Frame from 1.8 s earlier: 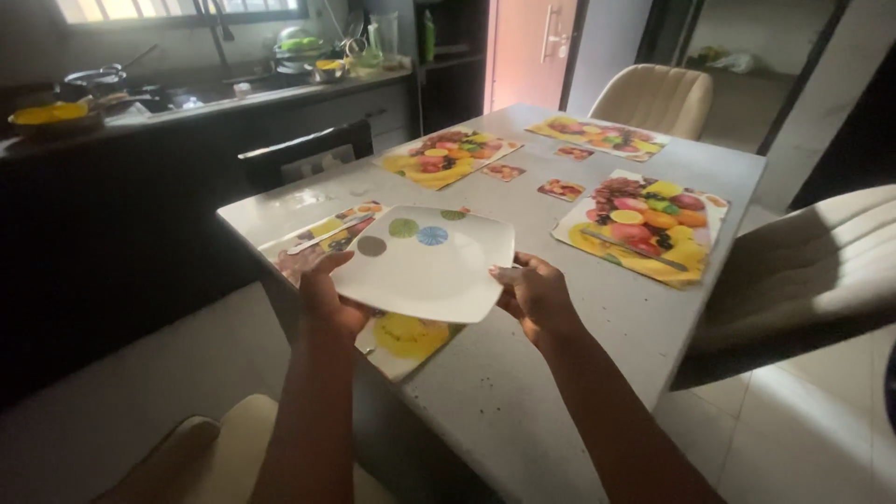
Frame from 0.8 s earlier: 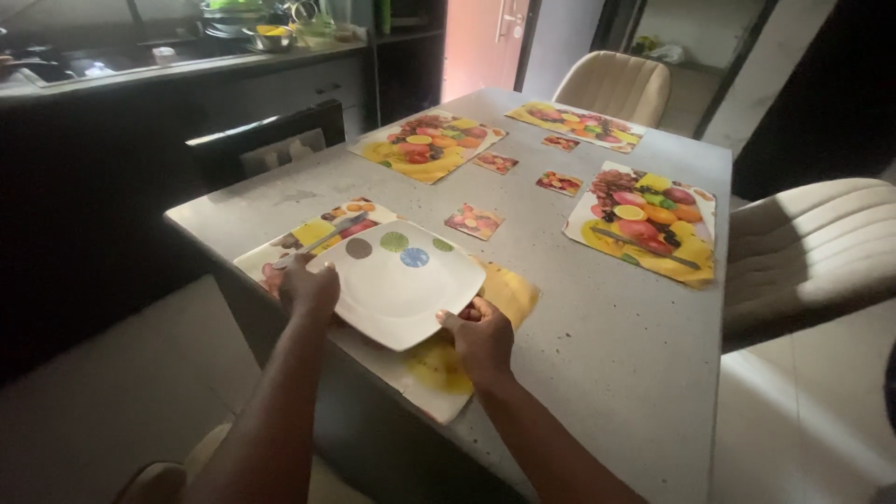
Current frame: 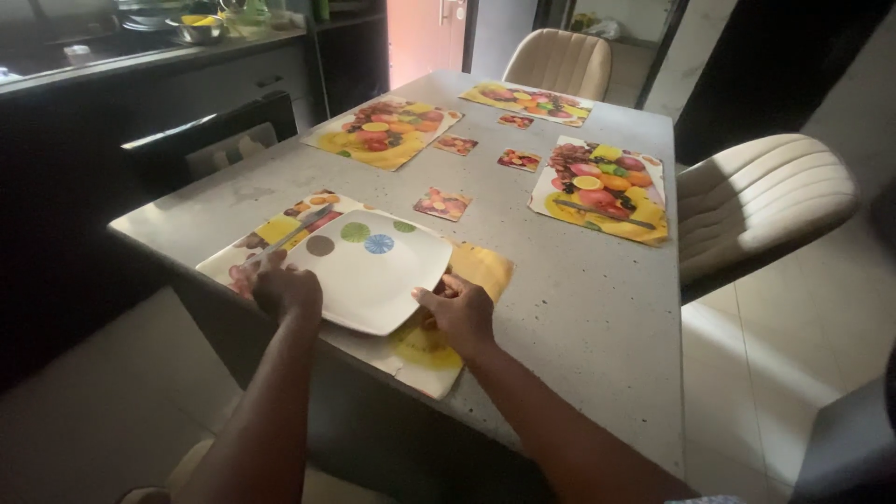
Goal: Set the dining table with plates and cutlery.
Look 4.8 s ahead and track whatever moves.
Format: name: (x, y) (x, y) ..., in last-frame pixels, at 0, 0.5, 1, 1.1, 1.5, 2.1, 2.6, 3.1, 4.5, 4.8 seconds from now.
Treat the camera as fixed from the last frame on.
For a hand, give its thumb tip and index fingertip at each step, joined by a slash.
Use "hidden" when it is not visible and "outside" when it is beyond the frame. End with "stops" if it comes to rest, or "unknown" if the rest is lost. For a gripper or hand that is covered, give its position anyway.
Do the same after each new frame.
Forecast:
square white plate with colored circles: (368, 270) (370, 265) (422, 278) stops
left hand: (288, 272)/(280, 258) (302, 260)/(285, 248) (410, 287)/(378, 260) (475, 288)/(455, 258) outside unknown
right hand: (416, 291)/(423, 284) (420, 287)/(432, 290) (533, 343)/(527, 334) (615, 355)/(602, 353) outside unknown

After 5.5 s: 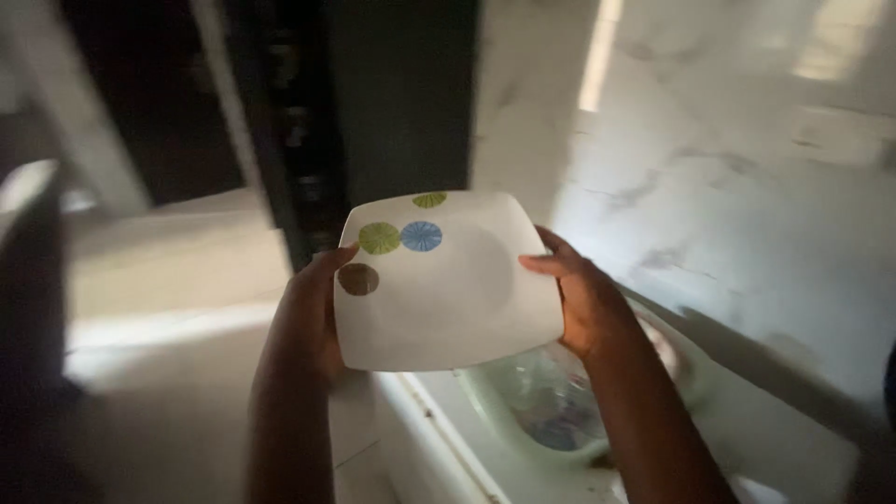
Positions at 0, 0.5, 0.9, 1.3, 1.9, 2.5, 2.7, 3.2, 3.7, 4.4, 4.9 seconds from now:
square white plate with colored circles: (447, 281) (217, 325) outside outside (190, 355) (605, 342) (672, 338) (687, 321) (645, 292) (597, 337) (591, 349)
left hand: (346, 248)/(373, 254) (15, 327)/(92, 319) outside outside (2, 388)/(88, 345) (491, 320)/(509, 332) (558, 316)/(575, 314) (608, 308)/(606, 301) (582, 266)/(582, 276) (562, 290)/(566, 298) (567, 305)/(567, 315)
right hand: (525, 262)/(521, 227) (315, 278)/(307, 248) (98, 357)/(97, 314) (26, 383)/(43, 340) (305, 300)/(298, 270) (682, 312)/(642, 294) (765, 297)/(724, 293) (785, 317)/(746, 319) (721, 316)/(706, 316) (649, 364)/(647, 368) (635, 388)/(639, 396)

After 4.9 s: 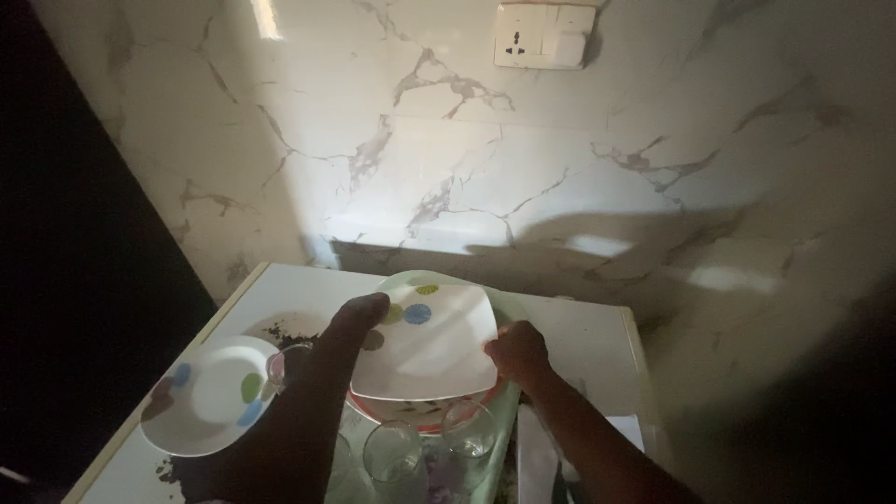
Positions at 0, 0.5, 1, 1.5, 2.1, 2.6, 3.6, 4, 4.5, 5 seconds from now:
square white plate with colored circles: (427, 340) (431, 347) (441, 351) (447, 357) (442, 353) (443, 351) (508, 255) (485, 322) (184, 485) outside
round red floral plate: (424, 406) (424, 406) (424, 406) (424, 406) (441, 408) (447, 413) hidden hidden hidden hidden
left hand: (379, 301)/(391, 303) (403, 311)/(396, 321) (401, 319)/(391, 328) (404, 329)/(391, 336) (406, 332)/(389, 338) (407, 333)/(398, 338) (386, 248)/(394, 246) (311, 361)/(355, 330) outside unknown
right hand: (489, 349)/(497, 353) (492, 354)/(508, 361) (505, 348)/(523, 360) (499, 342)/(526, 332) (487, 329)/(495, 314) (496, 326)/(498, 328) (602, 207)/(590, 229) (572, 243)/(566, 260) (281, 357)/(300, 349) outside

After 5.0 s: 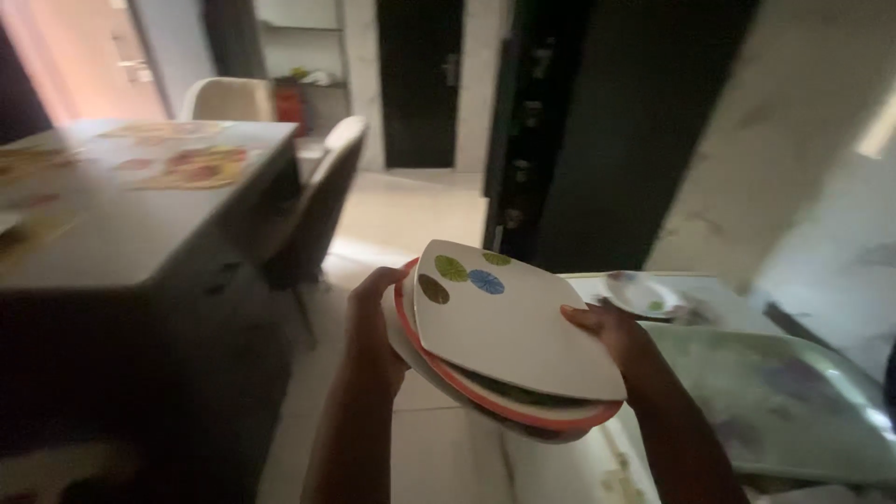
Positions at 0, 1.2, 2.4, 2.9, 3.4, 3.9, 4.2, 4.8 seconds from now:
square white plate with colored circles: (512, 322) (29, 281) outside outside outside outside outside outside
round red floral plate: (497, 396) (116, 371) outside outside outside outside outside outside
round white plate with colored ovals: (445, 389) (125, 367) hidden hidden hidden hidden hidden hidden
left hand: (393, 282)/(425, 278) outside outside outside outside outside outside outside
right hand: (569, 303)/(558, 309) (96, 238)/(94, 250) outside outside outside outside outside outside

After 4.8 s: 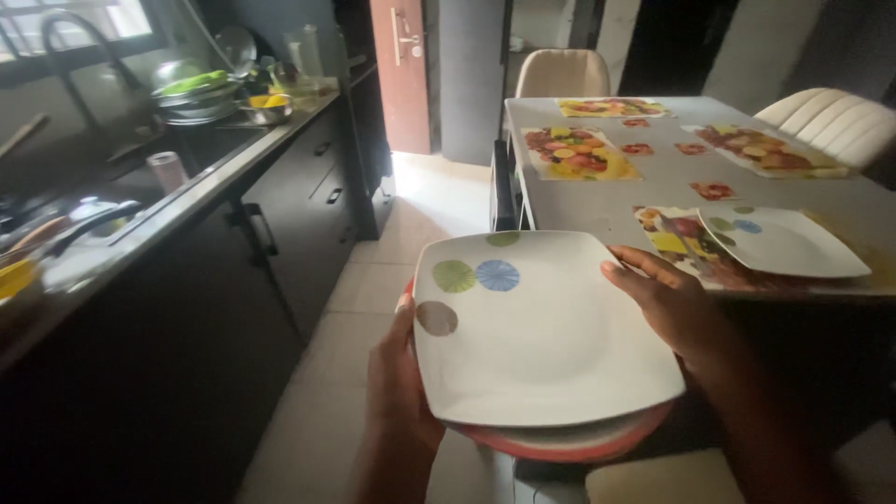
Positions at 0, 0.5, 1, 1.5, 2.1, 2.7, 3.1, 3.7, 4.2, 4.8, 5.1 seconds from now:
square white plate with colored circles: (543, 329) (496, 240) (463, 178) (469, 153) (480, 129) (490, 115) (501, 109) (572, 115) (603, 198) stops
round red floral plate: (549, 441) (467, 293) (454, 211) (456, 169) (472, 151) (480, 142) (486, 97) (521, 119) (519, 112) (517, 109) (498, 103)
round white plate with colored ovals: hidden hidden hidden hidden (458, 154) (469, 104) hidden hidden hidden hidden (500, 124)
left hand: (398, 301)/(445, 304) (393, 199)/(429, 199) (393, 160)/(422, 157) (410, 127)/(428, 121) (444, 115)/(462, 113) (467, 108)/(485, 114) (475, 106)/(492, 107) (492, 114)/(506, 111) (488, 104)/(508, 102) (489, 107)/(507, 101) (477, 96)/(493, 93)
right hand: (606, 271)/(608, 259) (547, 206)/(591, 217) (498, 149)/(522, 148) (503, 147)/(531, 151) (525, 133)/(543, 145) (528, 116)/(538, 132) (549, 104)/(557, 120) (636, 137)/(638, 166) (673, 236)/(668, 267) (658, 242)/(662, 263) (654, 244)/(653, 265)

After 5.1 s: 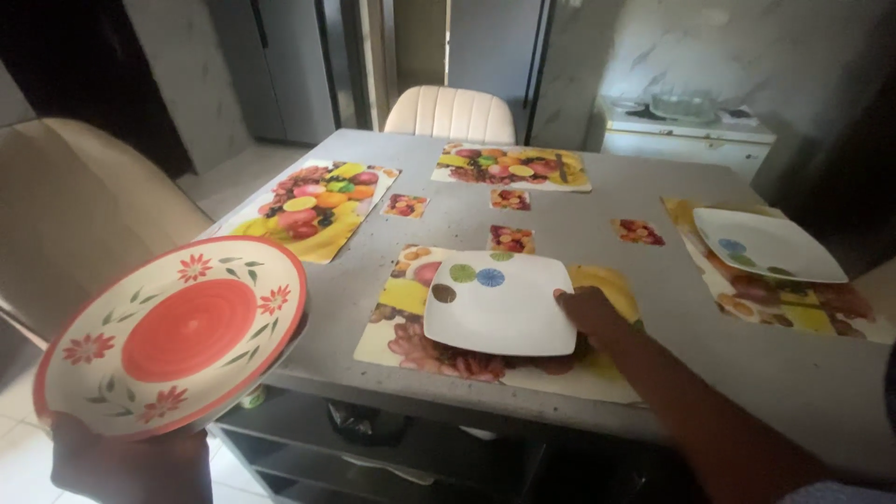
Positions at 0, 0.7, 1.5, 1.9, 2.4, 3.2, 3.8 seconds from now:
square white plate with colored circles: (500, 304) (507, 315) (513, 329) stops
round red floral plate: (185, 332) (181, 349) (178, 337) (156, 330) (119, 339) (68, 270) (142, 200)
round white plate with colored ovals: (273, 367) (258, 402) (234, 413) (185, 422) (92, 450) outside outside
left hand: (70, 384)/(96, 321) (50, 421)/(98, 350) (40, 409)/(90, 343) (2, 402)/(57, 340) outside outside outside/(37, 189)
right hand: (562, 290)/(567, 307) (561, 309)/(583, 320) (548, 283)/(563, 285) (387, 268)/(387, 274) (227, 276)/(253, 281) (160, 216)/(203, 217) (197, 161)/(232, 163)

